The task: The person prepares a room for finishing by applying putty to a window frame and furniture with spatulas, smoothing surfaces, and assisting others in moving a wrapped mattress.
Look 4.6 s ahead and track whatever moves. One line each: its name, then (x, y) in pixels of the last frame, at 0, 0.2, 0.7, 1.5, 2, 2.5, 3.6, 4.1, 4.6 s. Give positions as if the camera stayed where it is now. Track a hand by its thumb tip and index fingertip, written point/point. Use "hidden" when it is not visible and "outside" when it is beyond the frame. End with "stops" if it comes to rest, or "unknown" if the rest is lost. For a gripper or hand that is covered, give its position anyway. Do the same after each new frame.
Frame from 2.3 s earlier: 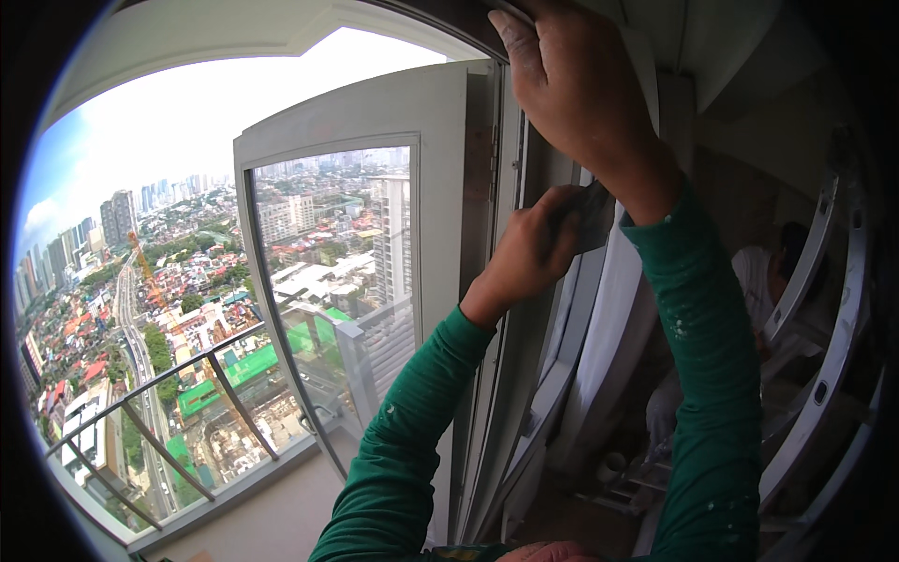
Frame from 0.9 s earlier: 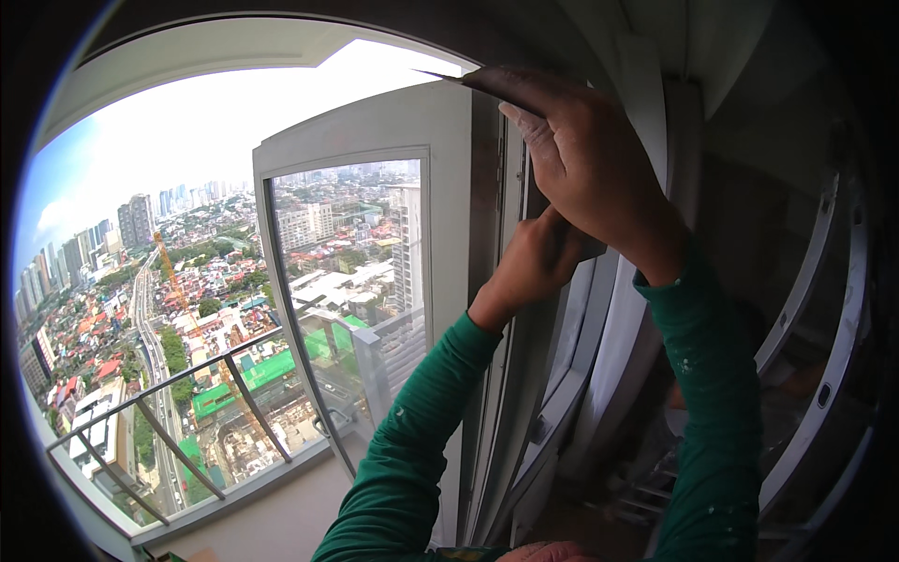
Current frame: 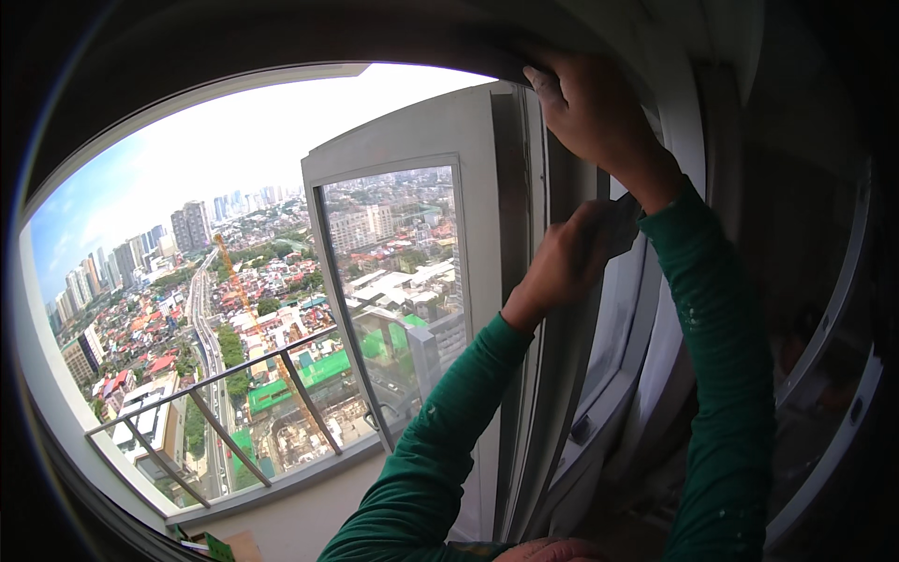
metal putty scraper blade: (618, 226) (612, 221) (596, 207) (599, 201) (609, 210) (615, 233) (612, 219) (571, 272) (351, 470)
metal putty scraper blade: (514, 59) (509, 89) (674, 221) (620, 116) (545, 55) (519, 87) (464, 80) (748, 155) (456, 429)
left hand: (607, 235)/(609, 207) (607, 236)/(609, 209) (576, 206)/(573, 182) (570, 202)/(564, 180) (589, 216)/(585, 191) (593, 216)/(594, 194) (604, 222)/(603, 196) (542, 272)/(544, 252) (336, 469)/(347, 458)
right hand: (537, 80)/(517, 52) (534, 108)/(508, 66) (704, 250)/(668, 220) (676, 155)/(649, 125) (539, 55)/(515, 34) (530, 100)/(513, 75) (501, 93)/(494, 71) (805, 239)/(789, 176) (461, 438)/(458, 417)

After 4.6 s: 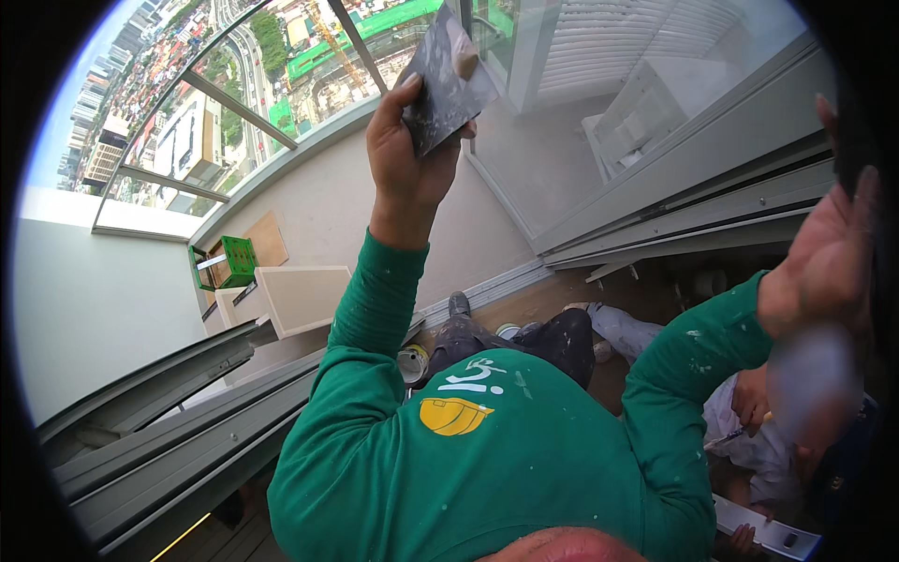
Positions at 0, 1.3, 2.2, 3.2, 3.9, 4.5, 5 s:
metal putty scraper blade: (445, 84) (626, 126) (465, 229) (529, 293) (601, 336) (758, 352) (770, 343)
metal putty scraper blade: hidden (587, 206) (405, 251) (483, 351) (470, 348) (588, 396) (688, 433)
left hand: (406, 80)/(439, 56) (616, 109)/(638, 120) (448, 207)/(477, 240) (546, 283)/(538, 292) (620, 330)/(610, 343) (769, 336)/(770, 353) (779, 326)/(778, 337)

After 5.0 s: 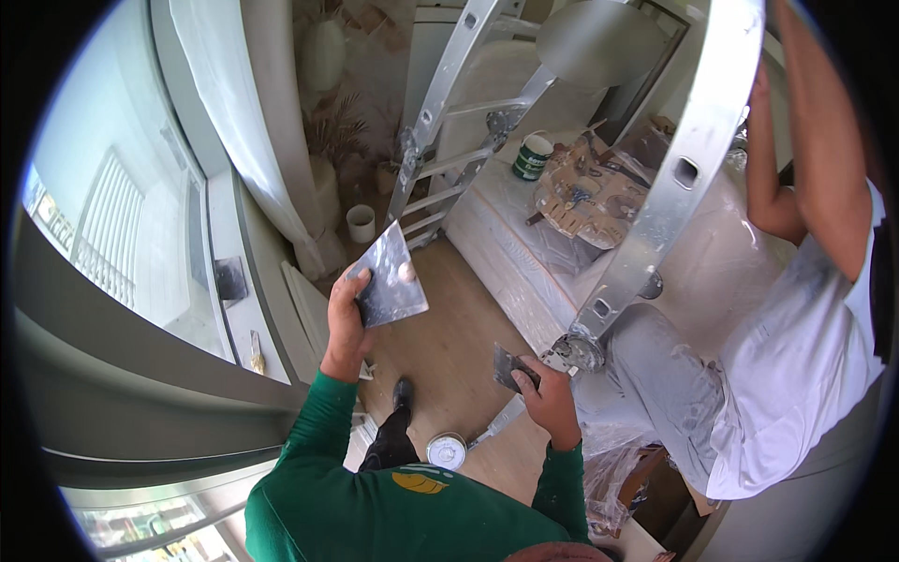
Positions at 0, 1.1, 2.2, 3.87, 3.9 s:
metal putty scraper blade: (388, 278) (264, 204) (314, 119) (348, 55) (347, 53)
metal putty scraper blade: (513, 371) (511, 309) (432, 232) (378, 129) (383, 131)
left hand: (363, 274)/(380, 255) (247, 207)/(243, 204) (298, 116)/(304, 116) (336, 50)/(344, 50) (334, 48)/(343, 48)
right hand: (518, 373)/(520, 362) (512, 303)/(519, 303) (438, 229)/(438, 229) (375, 131)/(378, 132) (382, 131)/(385, 133)

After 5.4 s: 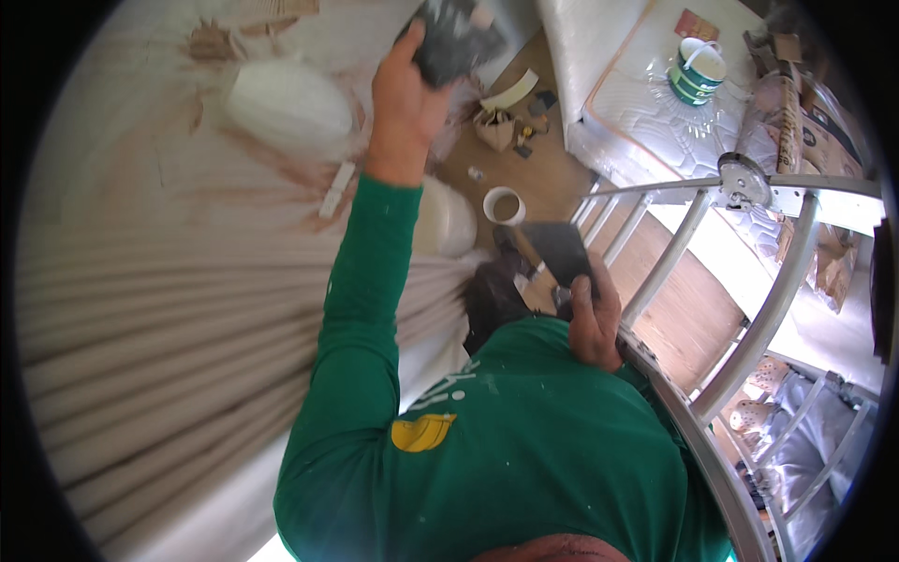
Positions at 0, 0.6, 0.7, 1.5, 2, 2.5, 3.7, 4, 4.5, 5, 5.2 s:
metal putty scraper blade: (457, 37) (403, 127) (393, 124) (414, 106) (422, 96) outside outside outside outside outside outside
metal putty scraper blade: (558, 253) (565, 127) (539, 75) outside outside outside outside hidden hidden hidden hidden
left hand: (414, 27)/(434, 15) (381, 126)/(399, 115) (369, 125)/(386, 116) (391, 107)/(409, 102) (406, 94)/(423, 91) outside outside outside outside outside outside
right hand: (577, 279)/(571, 248) (572, 141)/(576, 126) (544, 83)/(550, 72) outside outside outside outside unknown

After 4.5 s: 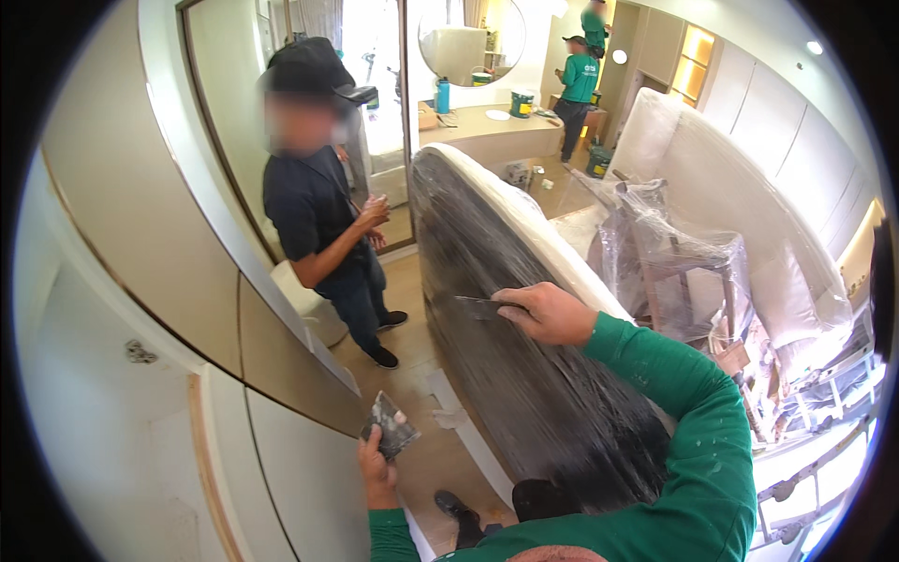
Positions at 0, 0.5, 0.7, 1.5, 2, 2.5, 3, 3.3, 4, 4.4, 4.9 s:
metal putty scraper blade: (389, 426) (389, 385) (374, 346) (348, 215) (293, 180) (331, 180) (365, 121) (389, 112) (439, 134) (460, 130) (502, 126)
metal putty scraper blade: (485, 305) (484, 291) (495, 291) (471, 203) (338, 149) (353, 156) (389, 125) (409, 119) (446, 141) (472, 131) (499, 122)
left hand: (375, 428)/(374, 414) (373, 387)/(381, 371) (356, 347)/(365, 333) (336, 214)/(341, 211) (283, 183)/(285, 179) (323, 179)/(327, 178) (361, 123)/(363, 118) (387, 114)/(390, 111) (436, 134)/(446, 137) (458, 124)/(468, 132) (499, 120)/(508, 126)
right hand: (506, 313)/(499, 299) (502, 303)/(494, 285) (511, 301)/(504, 285) (478, 199)/(476, 197) (342, 148)/(344, 147) (355, 153)/(356, 157) (391, 122)/(393, 128) (410, 115)/(412, 121) (447, 136)/(450, 146) (471, 126)/(477, 135) (490, 120)/(505, 124)

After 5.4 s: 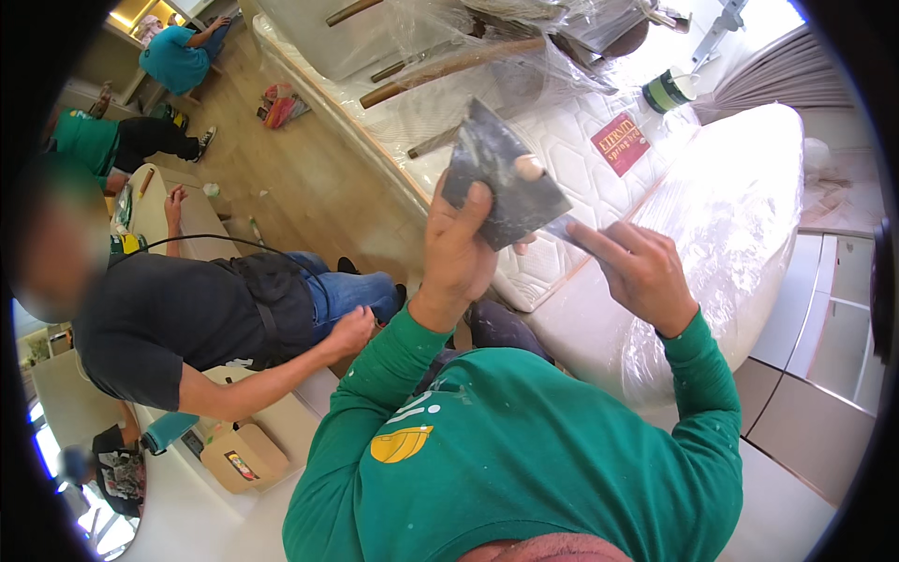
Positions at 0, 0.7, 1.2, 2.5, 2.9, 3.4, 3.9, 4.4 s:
metal putty scraper blade: (503, 176) (414, 113) (325, 55) (150, 137) (146, 153) (118, 180) (107, 172) (98, 184)
metal putty scraper blade: (569, 232) (604, 133) (464, 58) (237, 47) (173, 87) (148, 124) (124, 120) (118, 122)
left hand: (475, 182)/(491, 158) (398, 109)/(421, 102) (308, 51)/(336, 44) (137, 144)/(147, 138) (138, 167)/(144, 160) (109, 193)/(114, 189) (100, 183)/(104, 183) (94, 195)/(96, 196)
right hand: (609, 253)/(576, 226) (618, 152)/(613, 129) (469, 59)/(473, 49) (239, 38)/(233, 45) (171, 83)/(176, 85) (147, 119)/(151, 121) (122, 117)/(124, 122) (116, 121)/(118, 127)

